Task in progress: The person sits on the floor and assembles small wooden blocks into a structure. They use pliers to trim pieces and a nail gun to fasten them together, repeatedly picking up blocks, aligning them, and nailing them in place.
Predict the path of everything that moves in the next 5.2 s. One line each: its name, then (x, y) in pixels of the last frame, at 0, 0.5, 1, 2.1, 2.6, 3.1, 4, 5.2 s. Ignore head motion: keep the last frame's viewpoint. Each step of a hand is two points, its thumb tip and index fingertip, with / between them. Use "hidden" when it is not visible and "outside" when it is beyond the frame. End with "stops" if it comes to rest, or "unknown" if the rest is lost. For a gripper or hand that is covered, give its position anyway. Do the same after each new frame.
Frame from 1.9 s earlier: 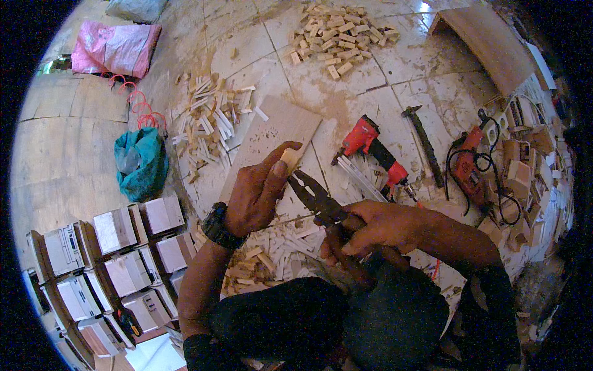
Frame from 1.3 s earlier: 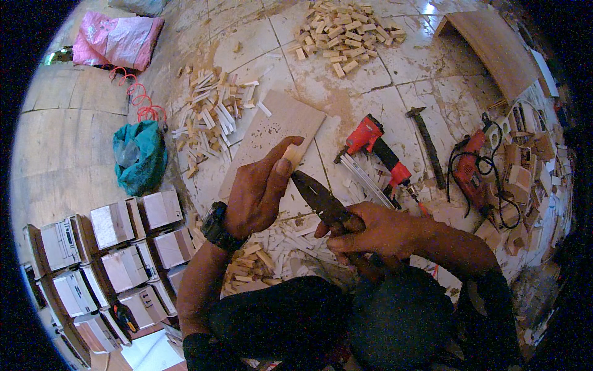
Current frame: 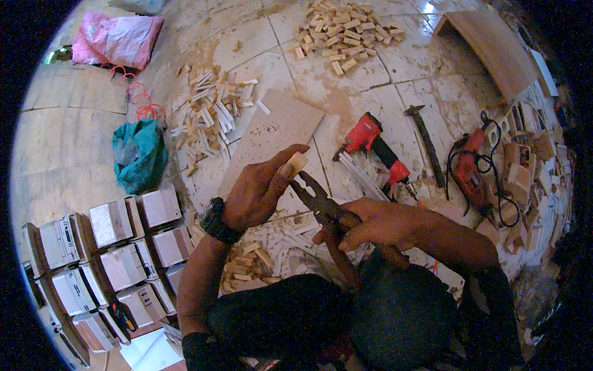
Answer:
metal pliers with brown handles: (328, 211) (327, 213) (329, 219) (320, 227) (320, 224) (329, 202) (322, 224) (325, 230)
small wooden block: (296, 164) (289, 161) (288, 175) (288, 185) (288, 182) (273, 186) (288, 191) (295, 203)
left hand: (292, 164)/(301, 149) (293, 165)/(299, 151) (279, 165)/(295, 160) (283, 184)/(294, 176) (280, 183)/(291, 174) (262, 175)/(283, 179) (281, 186)/(285, 195) (290, 203)/(297, 203)
right hand: (343, 252)/(324, 239) (322, 247)/(311, 228) (345, 252)/(324, 233) (348, 265)/(318, 253) (348, 263)/(319, 252) (356, 237)/(331, 218) (348, 258)/(324, 243) (343, 256)/(329, 252)

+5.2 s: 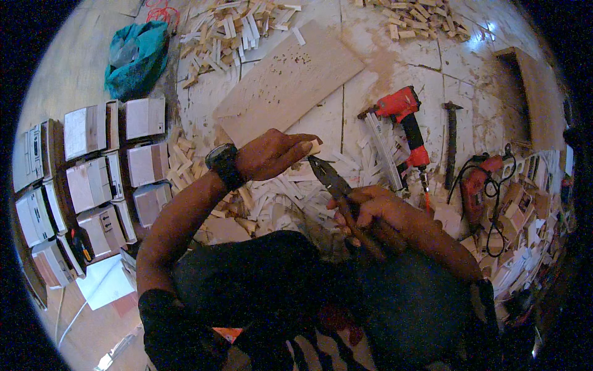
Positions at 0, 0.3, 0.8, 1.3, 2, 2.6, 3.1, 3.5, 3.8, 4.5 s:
metal pliers with brown handles: (340, 191) (341, 179) (337, 183) (337, 183) (333, 198) (332, 197) (332, 188) (334, 192) (331, 195) (338, 186)
small wooden block: (312, 148) (302, 142) (303, 143) (310, 140) (308, 152) (312, 151) (302, 150) (311, 146) (305, 151) hidden
left hand: (309, 147)/(311, 149) (301, 136)/(307, 141) (307, 143)/(310, 141) (314, 145)/(308, 134) (303, 149)/(300, 162) (309, 150)/(311, 144) (300, 160)/(304, 147) (310, 145)/(311, 151) (305, 147)/(309, 156) (309, 147)/(302, 144)
right hand: (353, 227)/(337, 217) (357, 218)/(336, 200) (352, 223)/(333, 209) (354, 224)/(337, 213) (333, 224)/(322, 213) (333, 225)/(322, 214) (343, 223)/(326, 209) (350, 227)/(328, 213) (330, 225)/(318, 213) (340, 206)/(342, 189)

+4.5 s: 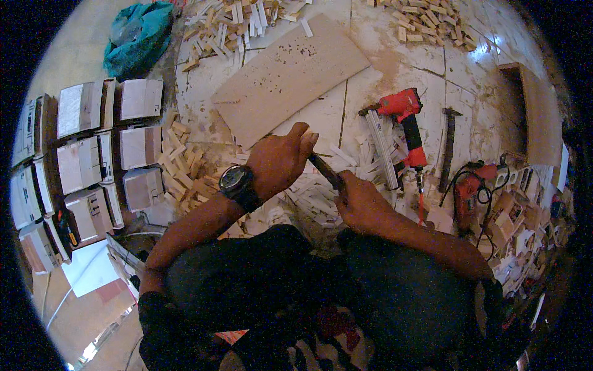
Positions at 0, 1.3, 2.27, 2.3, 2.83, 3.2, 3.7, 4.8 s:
metal pliers with brown handles: (335, 180) (334, 185) (332, 155) (331, 158) (372, 91) (404, 70) (434, 93) (434, 90)
small wooden block: hidden (299, 152) (263, 138) (262, 138) (247, 133) (279, 109) (286, 92) (291, 94)
left hand: (311, 138)/(303, 135) (304, 144)/(309, 150) (291, 109)/(285, 109) (287, 107)/(281, 106) (248, 115)/(263, 118) (281, 106)/(286, 102) (289, 94)/(280, 97) (351, 154)/(341, 148)
right hand: (337, 200)/(340, 183) (328, 211)/(323, 195) (340, 179)/(341, 164) (339, 183)/(341, 167) (370, 109)/(371, 96) (406, 88)/(412, 78) (425, 95)/(439, 92) (423, 112)/(439, 110)

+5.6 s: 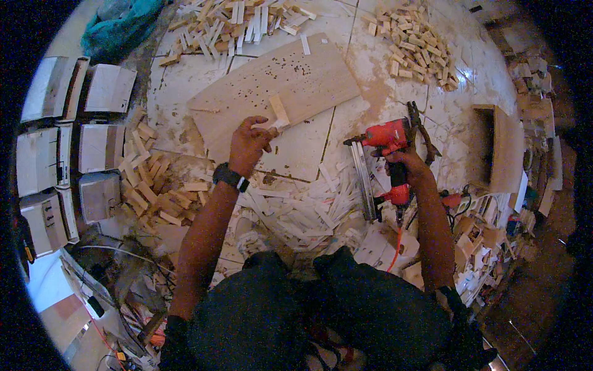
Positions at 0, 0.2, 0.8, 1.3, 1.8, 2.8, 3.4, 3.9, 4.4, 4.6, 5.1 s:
thin white strip: (275, 124) (275, 112) (283, 109) (282, 109) (281, 111) (281, 110) (263, 114) (261, 122) (254, 119) stops
red and black nail gun: (391, 153) (400, 148) (324, 125) (302, 115) (292, 115) (332, 109) (369, 134) (393, 144) stops
left hand: (273, 130)/(271, 125) (271, 116)/(272, 116) (276, 113)/(276, 115) (277, 109)/(274, 115) (281, 115)/(279, 116) (278, 113)/(276, 109) (260, 117)/(260, 110) (258, 128)/(256, 122) (247, 126)/(246, 120) (245, 127)/(242, 119) (284, 120)/(268, 116)
right hand: (388, 158)/(385, 150) (398, 160)/(394, 142) (322, 142)/(322, 125) (297, 124)/(301, 114) (296, 129)/(297, 119) (333, 127)/(341, 110) (365, 149)/(372, 136) (390, 147)/(386, 146) (383, 143)/(379, 143) (376, 145)/(380, 145) (408, 135)/(421, 126)

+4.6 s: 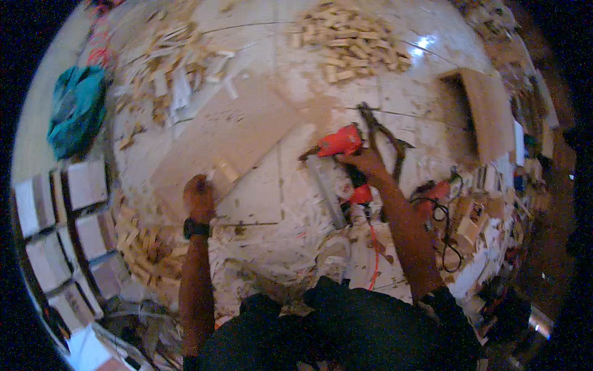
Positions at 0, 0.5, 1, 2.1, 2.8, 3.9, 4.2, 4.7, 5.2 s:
metal pliers with brown handles: (378, 130) (375, 127) (360, 139) (274, 272) (277, 267) (263, 282) (262, 289) (268, 286) (264, 280)
small wooden block: (227, 171) (227, 167) (218, 184) (246, 238) (240, 247) (240, 251) (237, 259) (239, 252) (230, 256)
left hand: (209, 184)/(204, 177) (239, 169)/(224, 169) (240, 183)/(236, 175) (250, 232)/(258, 225) (240, 235)/(251, 249) (239, 247)/(246, 241) (237, 253)/(245, 244) (243, 255)/(243, 244) (225, 241)/(241, 245)
right hand: (339, 161)/(346, 158) (371, 138)/(384, 122) (364, 166)/(356, 153) (297, 290)/(284, 282) (301, 287)/(283, 275) (290, 305)/(269, 294) (282, 305)/(270, 300) (272, 299)/(268, 296) (280, 299)/(268, 291)

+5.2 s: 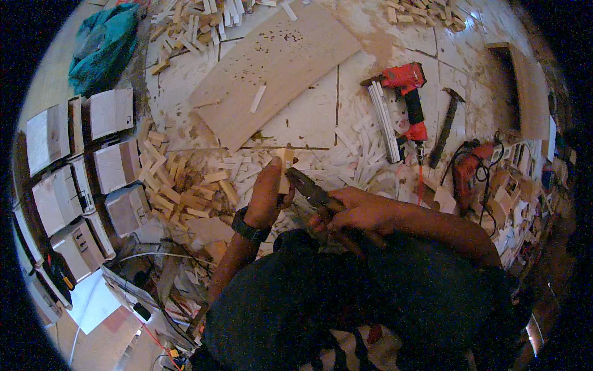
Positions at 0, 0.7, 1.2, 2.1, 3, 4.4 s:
metal pliers with brown handles: (321, 200) (322, 199) (347, 157) (319, 185) (328, 199) (436, 83)
small wooden block: (284, 168) (288, 166) (260, 152) (277, 158) (294, 164) hidden
left hand: (274, 159)/(290, 167) (284, 166)/(292, 167) (253, 151)/(267, 140) (265, 149)/(283, 145) (290, 167)/(293, 172) (253, 109)/(248, 104)
right hand: (331, 228)/(316, 220) (329, 224)/(316, 220) (346, 177)/(341, 165) (337, 216)/(313, 201) (337, 224)/(333, 220) (426, 92)/(443, 80)

